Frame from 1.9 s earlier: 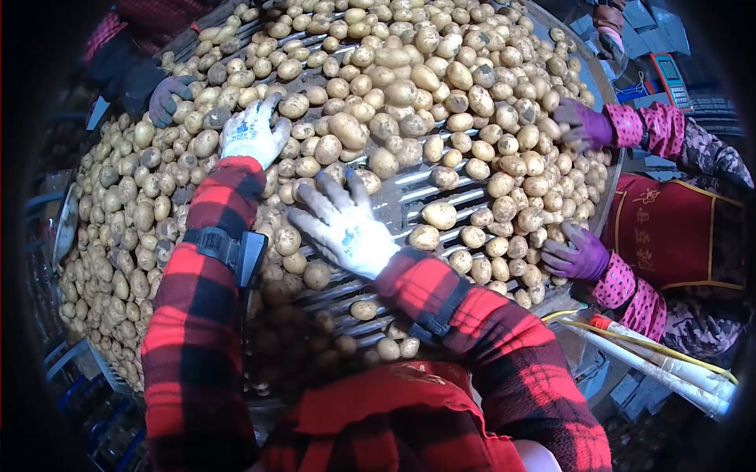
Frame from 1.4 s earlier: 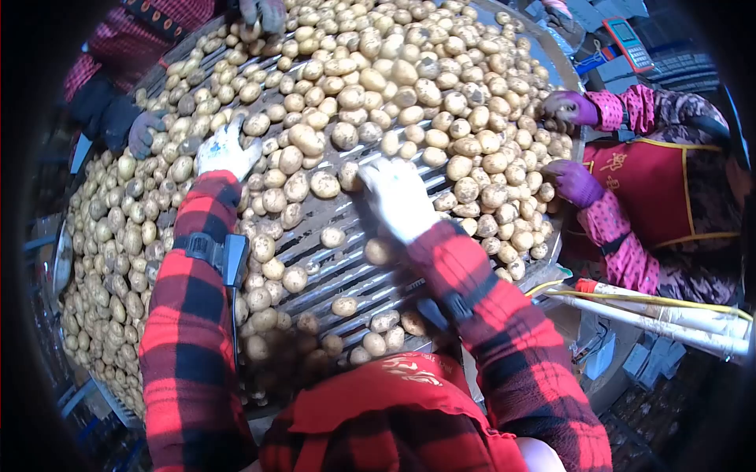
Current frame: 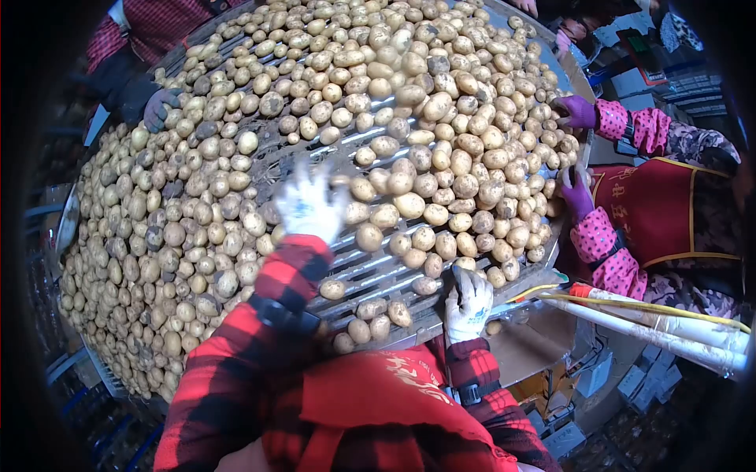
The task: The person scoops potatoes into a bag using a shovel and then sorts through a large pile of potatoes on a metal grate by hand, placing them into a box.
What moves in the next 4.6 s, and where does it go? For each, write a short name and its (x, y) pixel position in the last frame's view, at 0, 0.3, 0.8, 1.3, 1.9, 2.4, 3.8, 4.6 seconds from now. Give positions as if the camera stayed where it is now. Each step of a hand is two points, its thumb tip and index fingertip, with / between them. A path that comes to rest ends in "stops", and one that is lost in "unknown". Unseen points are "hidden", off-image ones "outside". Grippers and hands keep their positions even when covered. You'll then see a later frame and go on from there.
handful of small potatoes: hidden hidden (312, 277) (281, 299) (283, 308) (268, 315) (227, 319) (244, 315)
left hand: (340, 190)/(322, 162) (436, 229)/(432, 188) (307, 256)/(324, 248) (273, 267)/(291, 254) (281, 282)/(296, 282) (271, 299)/(285, 283) (228, 300)/(233, 280) (239, 293)/(252, 278)
right hand: (457, 288)/(457, 269) (458, 289)/(459, 268) (319, 226)/(309, 203) (280, 153)/(276, 147) (244, 188)/(246, 183) (268, 209)/(260, 193) (172, 194)/(156, 171) (333, 265)/(311, 244)

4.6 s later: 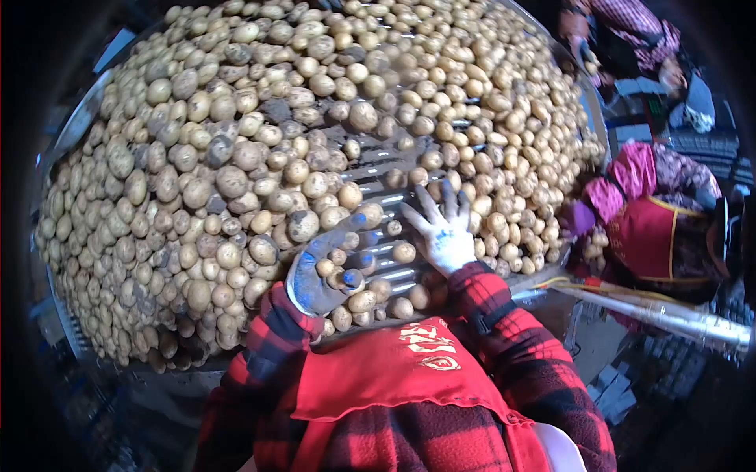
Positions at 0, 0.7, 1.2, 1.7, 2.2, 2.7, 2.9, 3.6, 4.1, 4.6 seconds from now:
handful of small potatoes: (337, 262) (327, 265) (345, 266) (348, 279) (354, 279) (333, 260) (336, 267) (345, 284) (336, 272) (324, 270)
left hand: (338, 236)/(357, 222) (314, 229)/(340, 231) (328, 233)/(354, 232) (342, 249)/(369, 238) (337, 249)/(370, 238) (310, 229)/(343, 219) (317, 236)/(351, 224) (330, 250)/(364, 239) (317, 240)/(351, 230) (313, 237)/(342, 230)
right hand: (416, 229)/(404, 203) (367, 154)/(358, 139) (402, 153)/(410, 136) (398, 153)/(396, 141) (389, 193)/(385, 180) (518, 227)/(498, 220) (447, 248)/(441, 228) (463, 195)/(458, 176) (460, 182)/(463, 169) (472, 159)/(476, 156)

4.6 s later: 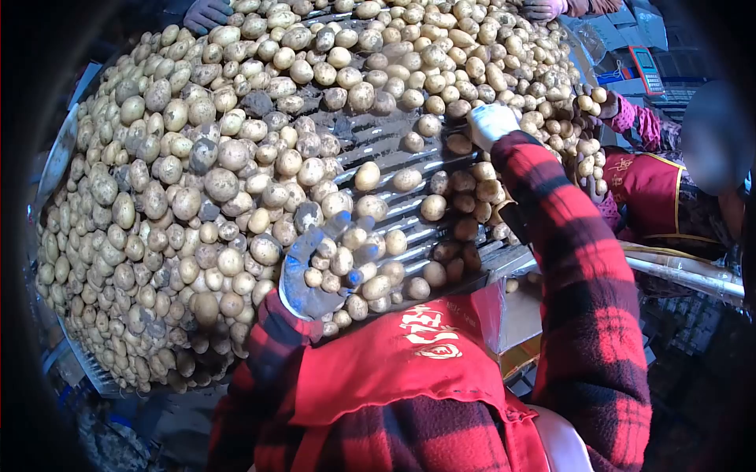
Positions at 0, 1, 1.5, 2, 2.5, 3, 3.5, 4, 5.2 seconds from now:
handful of small potatoes: (332, 262) (483, 298) (515, 289) (506, 238) (583, 287) hidden hidden hidden hidden
left hand: (314, 229)/(345, 216) (486, 263)/(510, 268) (521, 264)/(532, 256) (518, 221)/(516, 202) (506, 239)/(505, 223) (454, 248)/(459, 225) (474, 220)/(464, 191) (489, 182)/(475, 151) (359, 108)/(357, 86)
right hand: (470, 125)/(473, 122) (595, 319)/(587, 317) (604, 296)/(600, 284) (522, 218)/(511, 206) (595, 284)/(594, 275) (595, 290)/(599, 283) (465, 252)/(463, 233) (461, 230)/(452, 210) (403, 95)/(385, 77)

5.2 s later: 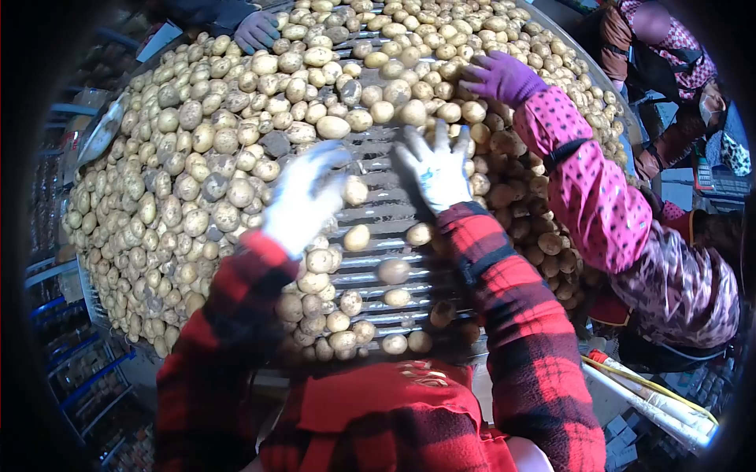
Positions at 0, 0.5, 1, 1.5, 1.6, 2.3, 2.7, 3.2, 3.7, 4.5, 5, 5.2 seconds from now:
large yellow potato: hidden hidden hidden (455, 215) (456, 231) (501, 373) hidden hidden hidden hidden hidden hidden
left hand: (343, 184)/(348, 159) (244, 261)/(233, 235) (325, 158)/(331, 124) (399, 201)/(402, 185) (400, 191)/(408, 192) (350, 304)/(362, 291) (350, 327)/(359, 317) (344, 334)/(353, 322) (247, 311)/(234, 294) (191, 312)/(180, 298) (274, 280)/(243, 266) (352, 222)/(331, 196)
right hand: (412, 164)/(398, 141) (377, 104)/(360, 81) (415, 151)/(407, 135) (478, 209)/(455, 185) (477, 211)/(454, 203) (523, 362)/(517, 342) (523, 376)/(539, 363) (413, 307)/(412, 288) (353, 263)/(338, 238) (288, 254)/(254, 232) (275, 266)/(270, 249) (384, 192)/(379, 169)

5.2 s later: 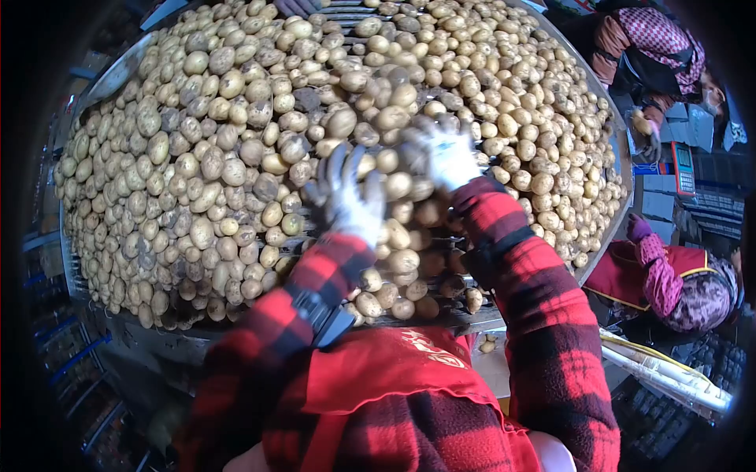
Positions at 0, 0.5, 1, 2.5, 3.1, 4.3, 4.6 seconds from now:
pair of large potatoes: hidden hidden hidden (405, 138) (416, 304) hidden hidden
left hand: (381, 177)/(363, 150) (425, 259)/(441, 234) (339, 206)/(341, 179) (257, 110)/(258, 82) (316, 163)/(317, 135) (349, 258)/(358, 234) (337, 183)/(341, 153)
right hand: (410, 155)/(407, 134) (471, 224)/(476, 198) (355, 36)/(358, 15) (436, 109)/(385, 97) (439, 287)/(405, 258) (427, 231)/(433, 211) (456, 183)/(466, 161)

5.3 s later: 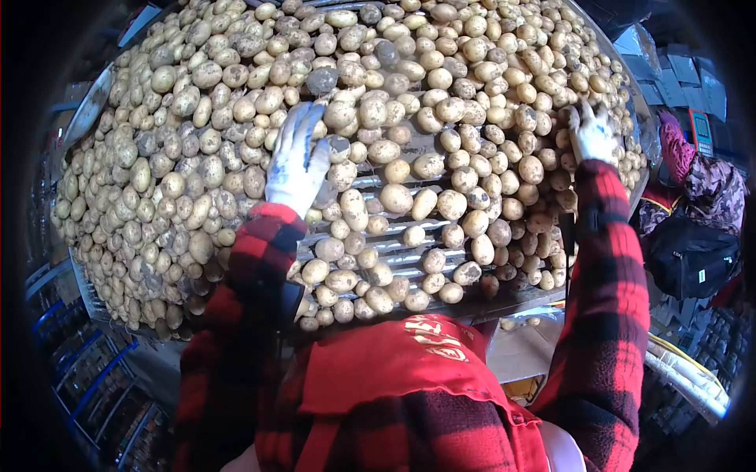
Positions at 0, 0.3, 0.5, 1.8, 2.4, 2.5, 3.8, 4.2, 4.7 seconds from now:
left hand: (322, 143)/(317, 108) (323, 155)/(326, 120) (294, 182)/(294, 153) (280, 170)/(269, 141) (400, 133)/(398, 97) (371, 168)/(373, 135) (318, 199)/(343, 188) (302, 253)/(313, 230) (270, 221)/(290, 214)
right hand: (570, 112)/(579, 98) (509, 180)/(516, 150) (400, 208)/(388, 185) (378, 171)/(362, 144) (415, 84)/(404, 51) (431, 86)/(422, 57) (360, 161)/(357, 131) (342, 140)/(326, 117) (269, 170)/(248, 144)

